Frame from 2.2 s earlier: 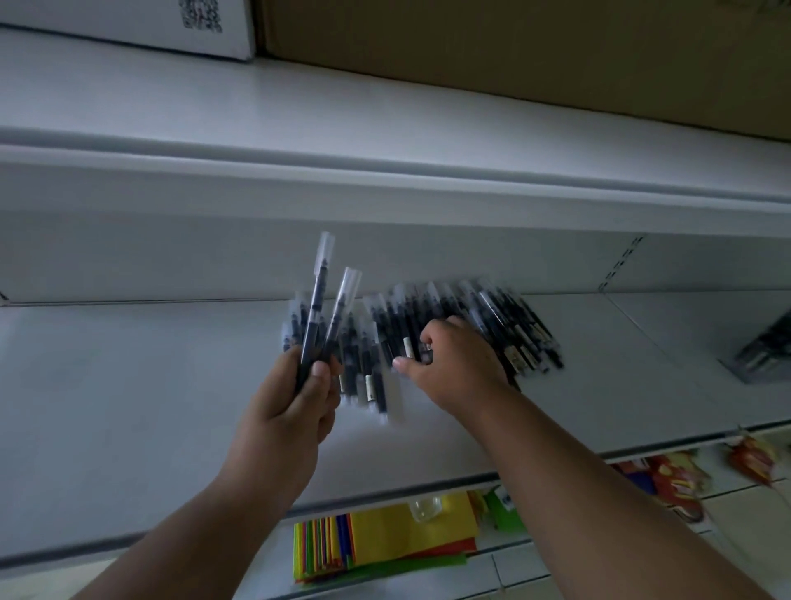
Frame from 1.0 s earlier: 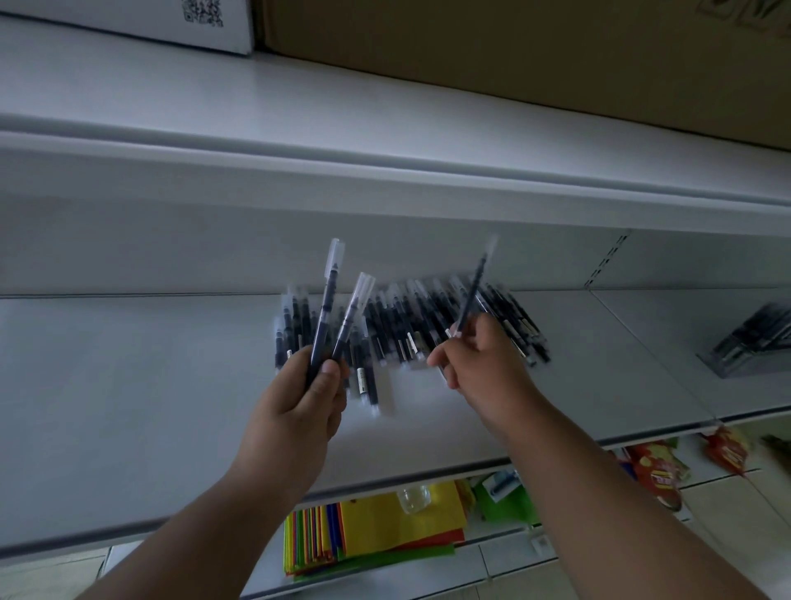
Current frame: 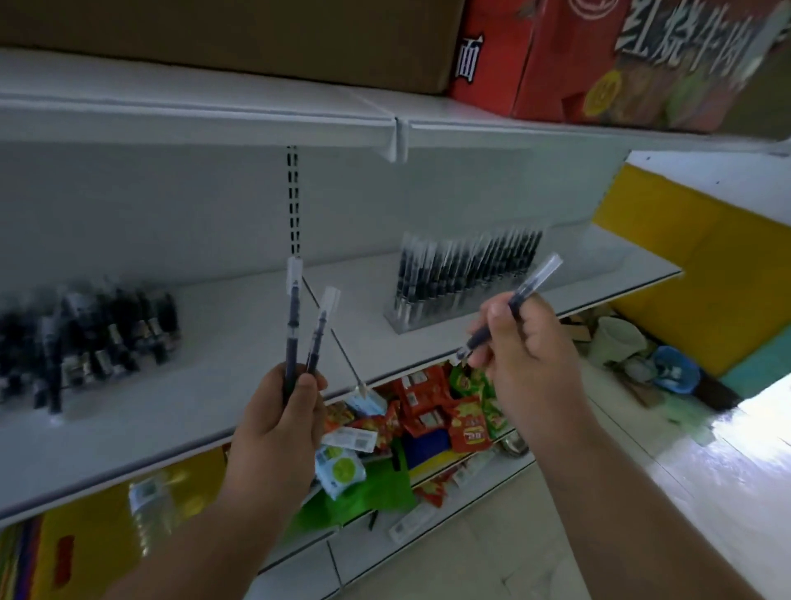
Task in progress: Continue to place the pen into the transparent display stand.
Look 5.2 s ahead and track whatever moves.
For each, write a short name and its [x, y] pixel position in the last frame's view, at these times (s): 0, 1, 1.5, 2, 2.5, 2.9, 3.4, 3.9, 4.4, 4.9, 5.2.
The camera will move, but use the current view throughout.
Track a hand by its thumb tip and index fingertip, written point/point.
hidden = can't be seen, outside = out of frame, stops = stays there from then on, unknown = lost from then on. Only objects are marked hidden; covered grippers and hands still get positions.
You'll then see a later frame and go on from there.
black pen with clear cap: [509, 308] [500, 238] hidden hidden hidden hidden hidden hidden hidden hidden hidden
black pen with clear cap: [318, 336] [411, 296] [456, 289] [540, 228] [502, 256] hidden hidden hidden hidden hidden hidden
black pen with clear cap: [292, 329] [395, 292] [440, 288] [462, 288] [462, 288] [475, 280] [551, 236] [509, 252] [519, 262] hidden hidden
left hand: [301, 376]/[325, 386] [414, 325]/[432, 322] [459, 320]/[478, 318] [478, 325]/[497, 332] [477, 326]/[501, 332] [490, 316]/[507, 326] [501, 294]/[504, 303] [480, 316]/[465, 292] [480, 319]/[465, 289] [428, 370]/[397, 355] [255, 496]/[218, 472]
right hand: [493, 303]/[479, 313] [492, 242]/[514, 251] [505, 264]/[502, 275] [549, 206]/[548, 217] [499, 241]/[511, 255] [515, 247]/[521, 260] [555, 220]/[556, 220] [503, 249]/[511, 253] [508, 274]/[516, 259] [457, 304]/[443, 266] [283, 402]/[256, 337]

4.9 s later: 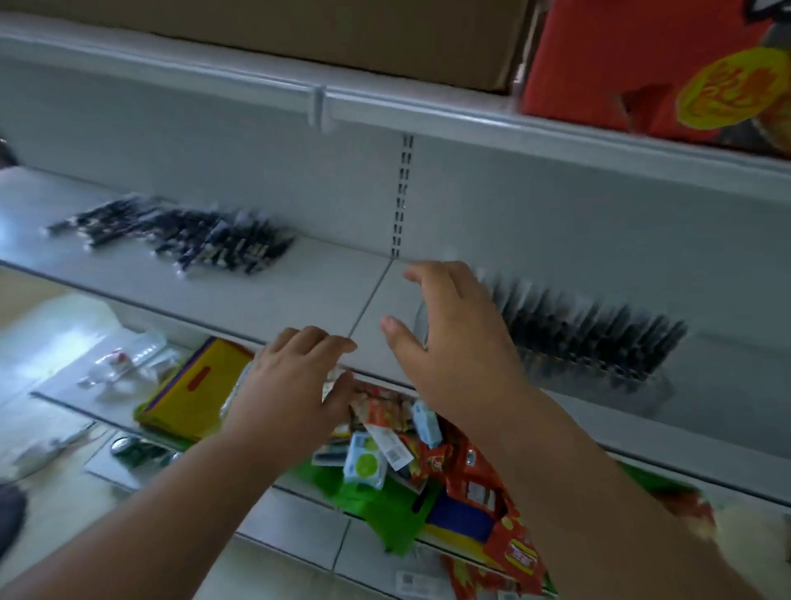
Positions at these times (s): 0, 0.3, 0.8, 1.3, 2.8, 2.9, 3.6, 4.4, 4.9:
black pen with clear cap: hidden hidden hidden hidden [88, 220] [92, 221] [95, 193] [207, 307] [454, 379]
black pen with clear cap: hidden hidden hidden hidden outside outside [1, 171] [193, 289] [336, 301]
black pen with clear cap: hidden hidden hidden hidden outside outside [2, 154] [195, 276] [334, 281]
left hand: [347, 373]/[349, 349] [152, 358]/[166, 336] [65, 279]/[82, 262] [51, 227]/[62, 220] outside outside outside [172, 309]/[186, 311] [318, 325]/[317, 344]
right hand: [386, 316]/[406, 275] [160, 290]/[188, 243] [61, 224]/[103, 195] [56, 186]/[88, 171] [88, 217]/[95, 222] [89, 225]/[93, 231] [82, 210]/[85, 217] [214, 300]/[214, 291] [461, 369]/[467, 362]

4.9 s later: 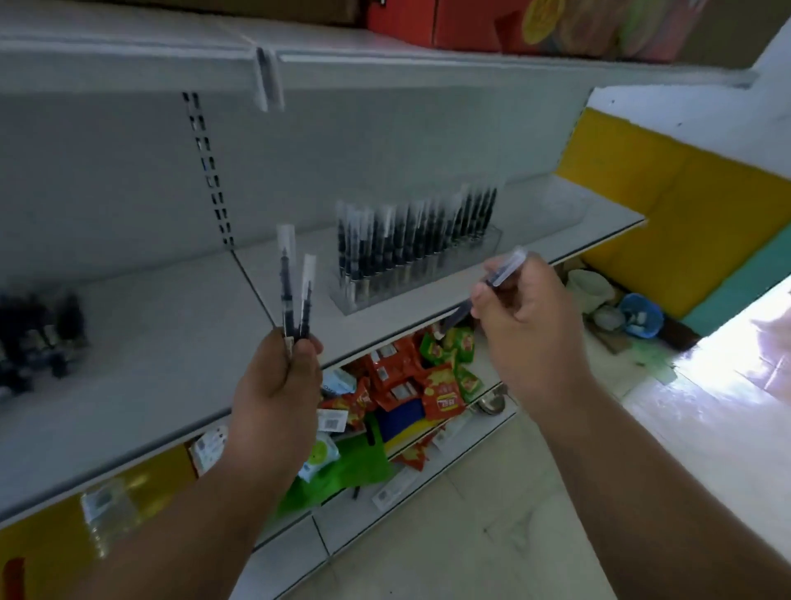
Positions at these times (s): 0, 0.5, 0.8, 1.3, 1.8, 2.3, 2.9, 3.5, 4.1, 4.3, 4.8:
black pen with clear cap: [482, 291] [499, 194] [471, 197] [462, 226] hidden hidden hidden hidden hidden hidden hidden
black pen with clear cap: [305, 309] [389, 282] [425, 278] [445, 270] [515, 208] [491, 200] [475, 215] [471, 217] hidden hidden hidden
black pen with clear cap: [287, 292] [375, 271] [411, 269] [432, 261] [464, 238] [445, 253] [453, 252] [453, 259] [482, 235] [505, 231] [507, 189]
left hand: [301, 345]/[322, 360] [401, 310]/[408, 323] [448, 303]/[443, 315] [466, 293]/[461, 308] [478, 269]/[491, 277] [460, 291]/[479, 293] [475, 285]/[478, 294] [476, 293]/[479, 301] [497, 270]/[505, 277] [511, 263]/[515, 273] [455, 267]/[437, 255]
right hand: [477, 282]/[481, 274] [504, 176]/[504, 185] [469, 190]/[470, 198] [456, 227]/[473, 232] [516, 188]/[519, 203] [495, 187]/[497, 196] [473, 206]/[482, 211] [468, 205]/[476, 212] [495, 219]/[495, 228] [504, 215]/[503, 224] [504, 172]/[507, 185]

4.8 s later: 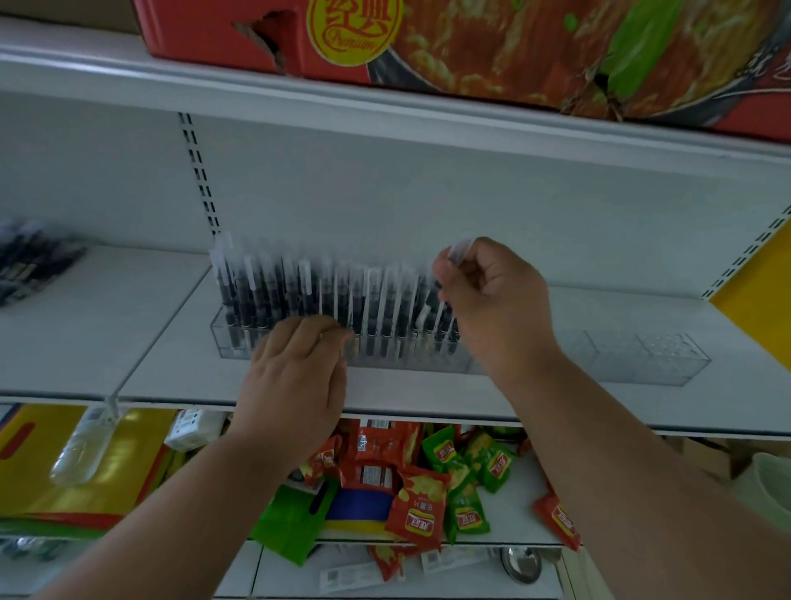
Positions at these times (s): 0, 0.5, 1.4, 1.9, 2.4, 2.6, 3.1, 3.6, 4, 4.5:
black pen with clear cap: [441, 285] [421, 318] hidden hidden hidden hidden hidden hidden hidden hidden
left hand: [335, 359]/[340, 334] [328, 363]/[336, 336] [138, 414]/[150, 381] outside outside outside outside outside outside outside
right hand: [443, 260]/[443, 279] [414, 297]/[432, 318] [181, 344]/[201, 309] outside outside outside outside outside outside outside

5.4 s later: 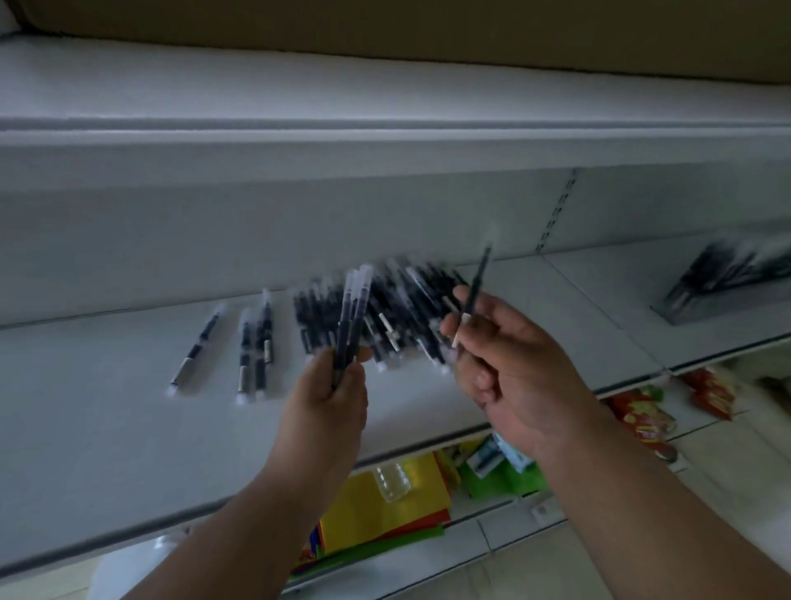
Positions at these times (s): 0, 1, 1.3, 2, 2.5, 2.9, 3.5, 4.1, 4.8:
black pen with clear cap: [471, 301] outside outside outside hidden hidden hidden hidden hidden
black pen with clear cap: [356, 324] [752, 289] [773, 291] outside outside outside outside hidden hidden
black pen with clear cap: [342, 327] [743, 290] [769, 296] outside outside outside outside outside outside
left hand: [351, 368]/[371, 356] [757, 320]/[769, 309] [776, 325]/outside outside outside outside outside outside outside
right hand: [456, 334]/[450, 298] outside outside outside outside outside outside outside outside

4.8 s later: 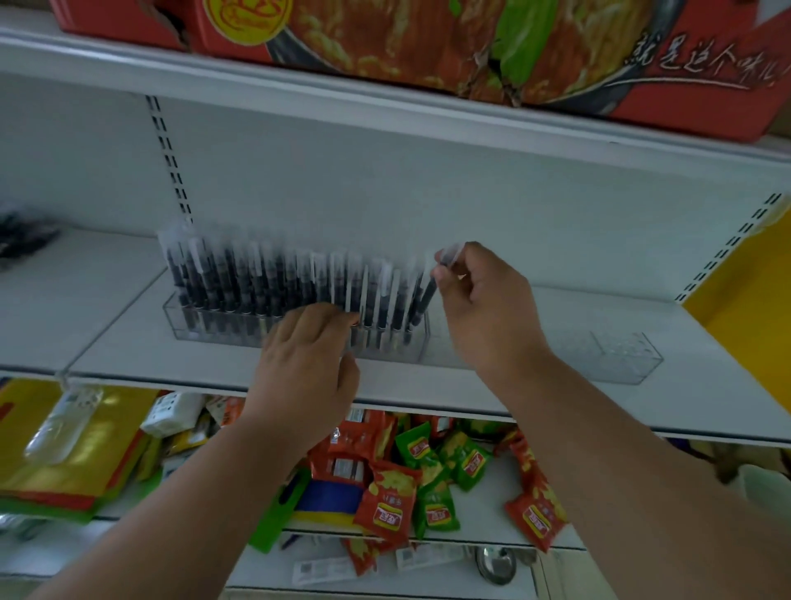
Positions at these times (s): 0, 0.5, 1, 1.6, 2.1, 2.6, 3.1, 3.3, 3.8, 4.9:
black pen with clear cap: [431, 288] [414, 310] hidden hidden hidden hidden hidden hidden hidden hidden
left hand: [343, 357]/[348, 317] [337, 375]/[345, 328] [233, 397]/[238, 365] outside outside outside outside outside outside outside
right hand: [440, 266]/[439, 273] [411, 304]/[429, 298] [278, 325]/[294, 286] outside outside outside outside outside outside outside

